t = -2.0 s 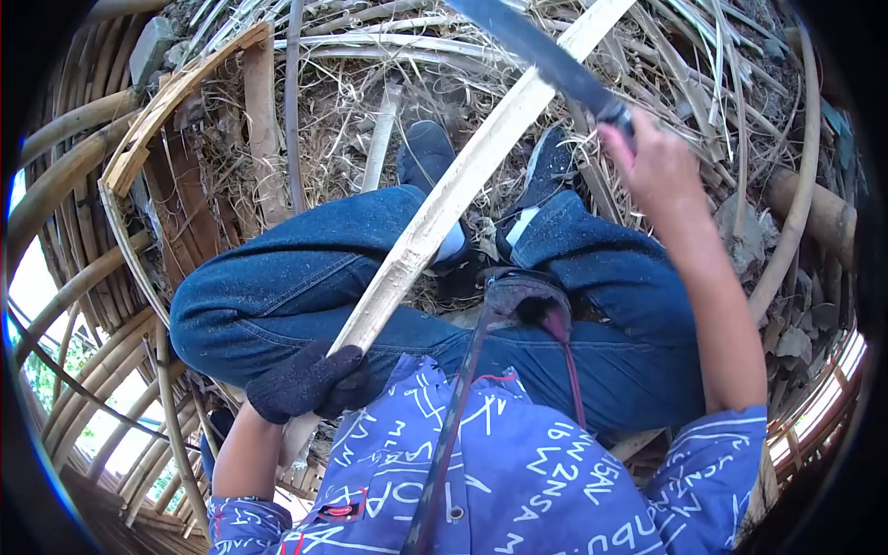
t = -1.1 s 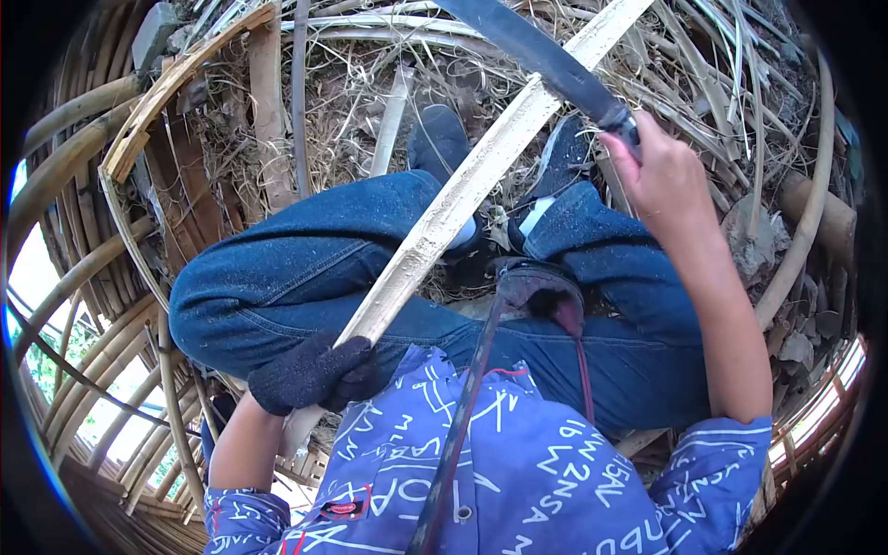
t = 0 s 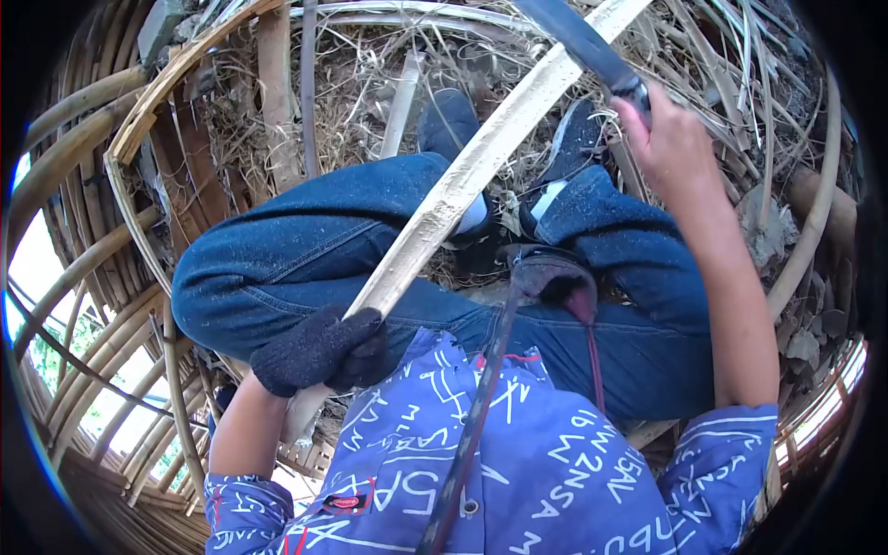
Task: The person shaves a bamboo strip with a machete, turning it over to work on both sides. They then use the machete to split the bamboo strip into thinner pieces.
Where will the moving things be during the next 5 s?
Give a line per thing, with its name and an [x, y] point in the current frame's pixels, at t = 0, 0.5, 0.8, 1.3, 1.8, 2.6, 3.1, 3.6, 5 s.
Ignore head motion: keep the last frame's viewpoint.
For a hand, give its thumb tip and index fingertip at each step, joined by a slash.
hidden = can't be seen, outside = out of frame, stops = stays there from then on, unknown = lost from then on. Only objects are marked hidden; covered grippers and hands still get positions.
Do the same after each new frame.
dark-bladed machete: [583, 42] [579, 54] [555, 72] [559, 68] [592, 56] [615, 36] [609, 36] [608, 41] [657, 54]
left hand: [380, 309]/[358, 351] [382, 309]/[358, 350] [380, 307]/[357, 349] [382, 305]/[358, 349] [374, 305]/[357, 344] [373, 304]/[356, 342] [366, 299]/[345, 345] [363, 300]/[341, 347] unknown
right hand: [620, 101]/[644, 105] [618, 122]/[646, 128] [606, 144]/[632, 146] [603, 152]/[628, 149] [648, 145]/[665, 139] [645, 105]/[665, 99] [632, 97]/[647, 89] [627, 93]/[648, 88] [694, 128]/[707, 112]

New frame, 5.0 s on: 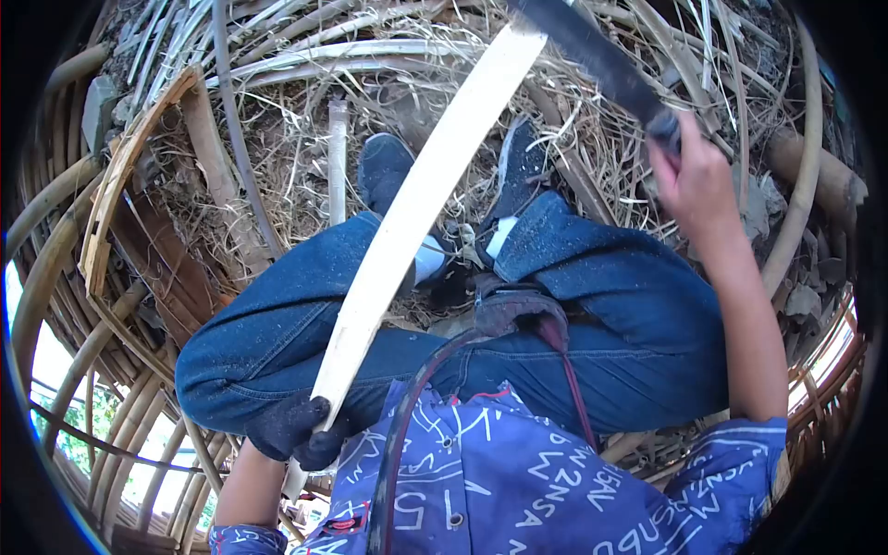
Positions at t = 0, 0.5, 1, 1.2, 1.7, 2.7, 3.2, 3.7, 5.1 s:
long pale bamboo strip: hidden hidden [386, 250] [382, 247] [385, 247] [382, 245] [383, 239] [385, 233] [368, 243]
dark-bladed machete: [597, 55] [605, 64] [583, 66] [584, 67] [580, 63] [563, 69] [549, 59] [541, 67] [459, 102]
right hand: [651, 140]/[665, 116] [642, 152]/[656, 130] [625, 161]/[638, 135] [619, 159]/[632, 131] [639, 154]/[653, 116] [632, 172]/[637, 127] [617, 163]/[623, 115] [633, 182]/[637, 136] [600, 216]/[601, 165]

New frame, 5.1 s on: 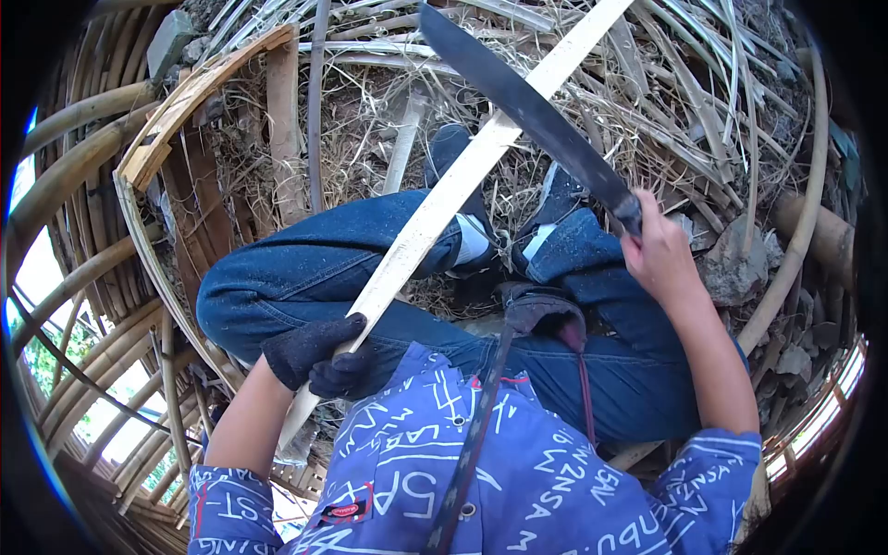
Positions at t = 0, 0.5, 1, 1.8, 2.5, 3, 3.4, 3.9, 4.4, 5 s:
long pale bamboo strip: [440, 207] [441, 199] [441, 198] [456, 225] [478, 270] [485, 257] [497, 234] [473, 244] [464, 244] [505, 166]
dark-bladed machete: [534, 115] [586, 65] [533, 84] [591, 46] [520, 138] [424, 217] [444, 179] [554, 139] [551, 136] [572, 105]
left hand: [358, 308]/[333, 358] [356, 310]/[331, 362] [356, 309]/[330, 357] [387, 357]/[381, 367] [438, 370]/[424, 353] [433, 367]/[424, 348] [441, 352]/[437, 326] [416, 362]/[415, 338] [409, 371]/[398, 350] [446, 309]/[419, 282]
right hand: [628, 227]/[635, 184] [629, 175]/[640, 149] [612, 181]/[623, 166] [648, 163]/[658, 148] [562, 274]/[575, 263] [541, 284]/[559, 277] [549, 274]/[559, 270] [610, 216]/[614, 215] [603, 212]/[610, 209] [591, 225]/[600, 225]

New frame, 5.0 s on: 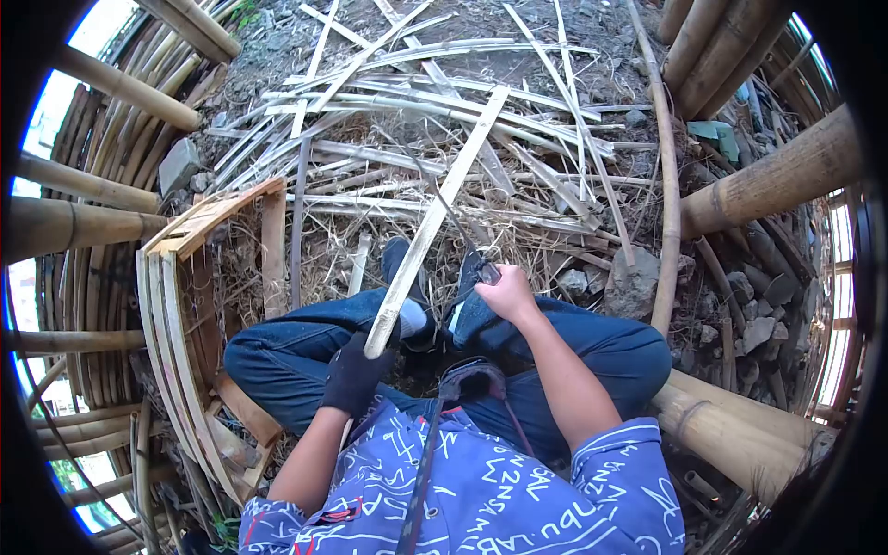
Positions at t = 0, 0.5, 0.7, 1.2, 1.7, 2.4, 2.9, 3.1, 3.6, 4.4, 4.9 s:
long pale bamboo strip: [416, 254] [437, 230] [440, 227] [449, 222] [455, 226] [459, 274] [448, 276] [435, 270] [433, 276] [428, 292] [428, 286]
dark-bladed machete: [451, 212] [516, 174] [474, 226] [380, 218] [375, 221] [414, 223] [418, 216] [388, 234] [389, 237] [398, 255] [404, 249]
left hand: [393, 350]/[374, 339] [395, 331]/[371, 328] [387, 331]/[363, 326] [389, 341]/[366, 339] [416, 343]/[409, 332] [426, 360]/[425, 357] [411, 371]/[409, 367] [399, 367]/[398, 365] [391, 378]/[387, 378] [386, 391]/[386, 395] [384, 387]/[383, 390]
right hand: [480, 282]/[490, 283] [493, 251]/[501, 265] [481, 262]/[489, 262] [479, 283]/[491, 274] [479, 281]/[487, 274] [494, 267]/[503, 265] [498, 265]/[505, 262] [481, 273]/[489, 270] [476, 282]/[485, 277] [488, 285]/[496, 278] [494, 271]/[501, 267]

